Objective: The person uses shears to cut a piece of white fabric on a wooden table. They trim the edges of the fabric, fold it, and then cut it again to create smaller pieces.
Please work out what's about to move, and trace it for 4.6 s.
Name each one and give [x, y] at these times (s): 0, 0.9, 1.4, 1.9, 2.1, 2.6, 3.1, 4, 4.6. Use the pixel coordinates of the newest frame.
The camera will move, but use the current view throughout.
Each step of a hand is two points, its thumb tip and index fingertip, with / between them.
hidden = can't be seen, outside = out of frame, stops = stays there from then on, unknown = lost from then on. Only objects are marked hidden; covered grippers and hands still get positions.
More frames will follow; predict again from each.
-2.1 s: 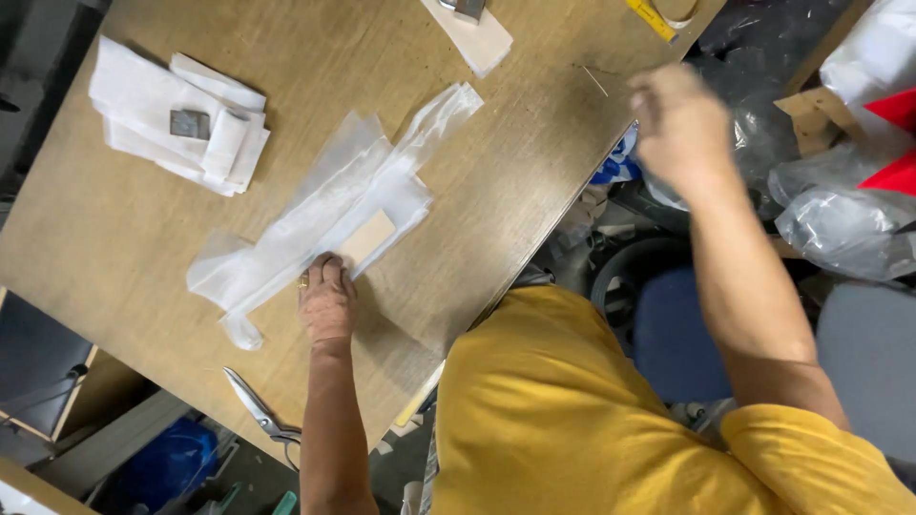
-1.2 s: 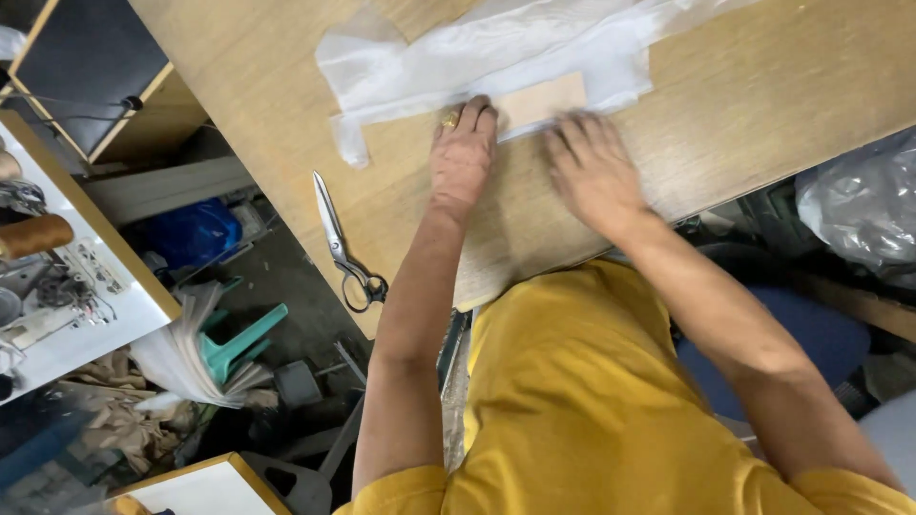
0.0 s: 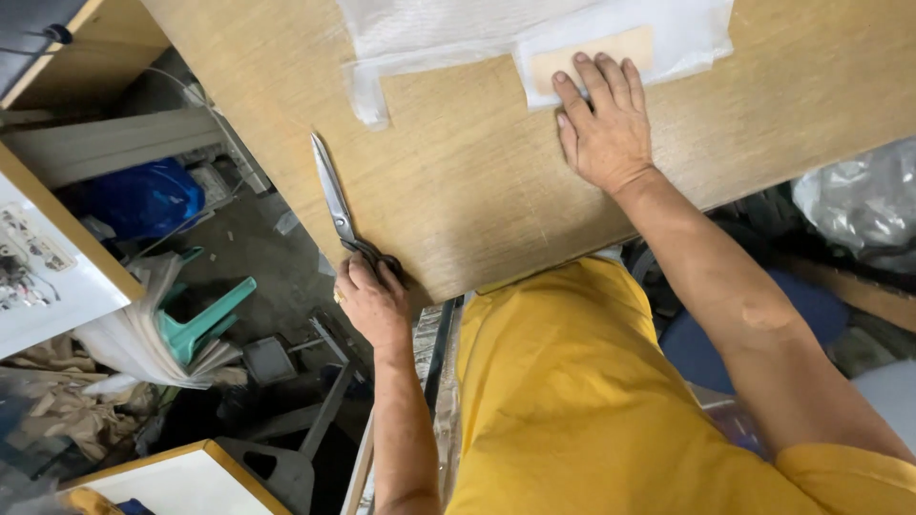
metal shears with black handles: [343, 225] [357, 218] [357, 218] [357, 218] [357, 218] [351, 226] [398, 260] [549, 177] [545, 173]
sheer white fabric sheet: [530, 21] [510, 19] [508, 21] [510, 19] [511, 32] stops
left hand: [381, 264]/[359, 255] [539, 101]/[525, 72] [539, 102]/[525, 73] [542, 105]/[527, 72] [527, 113]/[518, 87] [394, 265]/[377, 260] [434, 305]/[427, 297] [564, 244]/[560, 238] [562, 240]/[568, 232]

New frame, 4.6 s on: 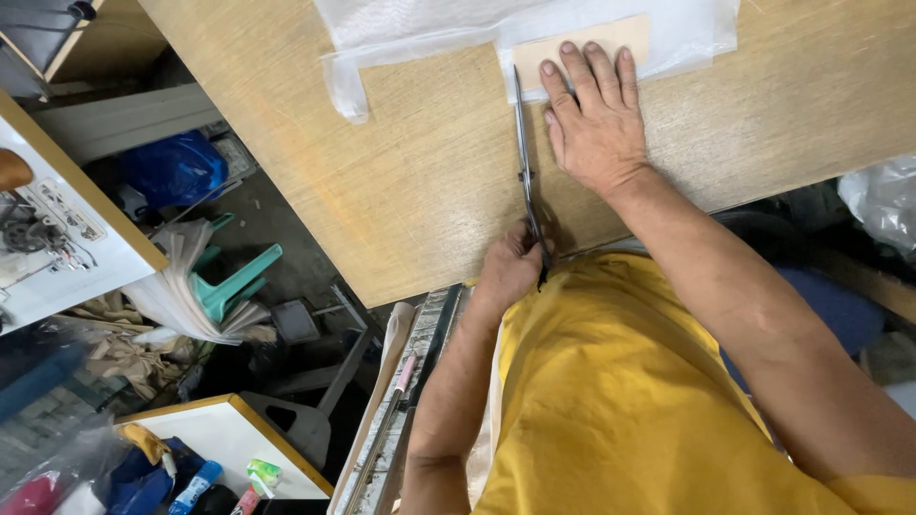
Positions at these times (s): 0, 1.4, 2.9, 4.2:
metal shears with black handles: [525, 175] [416, 61] [471, 64] [528, 39]
left hand: [544, 243]/[552, 234] [345, 110]/[338, 108] [392, 109]/[387, 111] [455, 88]/[451, 88]
right hand: [546, 112]/[544, 63] [548, 109]/[548, 54] [549, 102]/[551, 49] [555, 98]/[558, 47]

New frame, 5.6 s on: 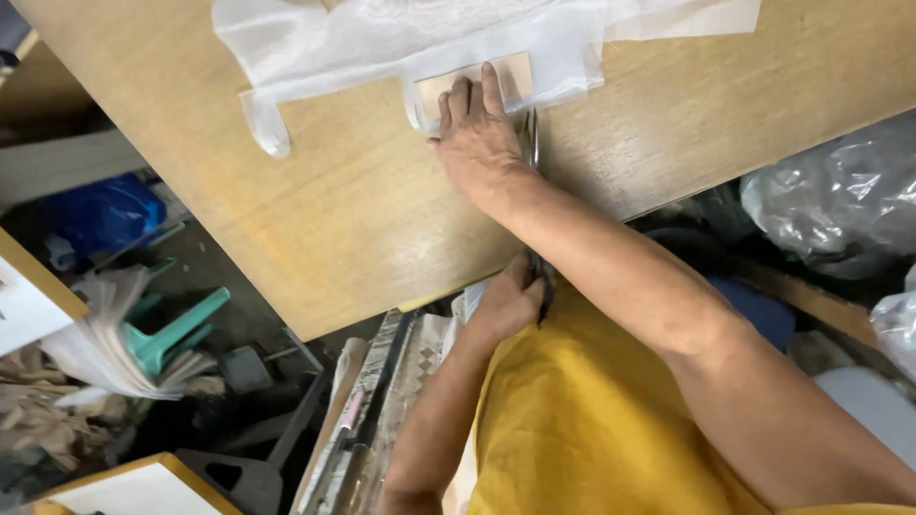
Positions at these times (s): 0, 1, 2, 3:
metal shears with black handles: [532, 154] [541, 146] [320, 240] [294, 235]
beige rectangular pattern card: [474, 84] [476, 88] [480, 93] [469, 161]
left hand: [543, 283]/[540, 281] [565, 235]/[566, 222] [350, 288]/[336, 293] [452, 187]/[450, 162]
right hand: [431, 145]/[447, 91] [432, 146]/[450, 94] [449, 147]/[449, 97] [463, 181]/[476, 148]

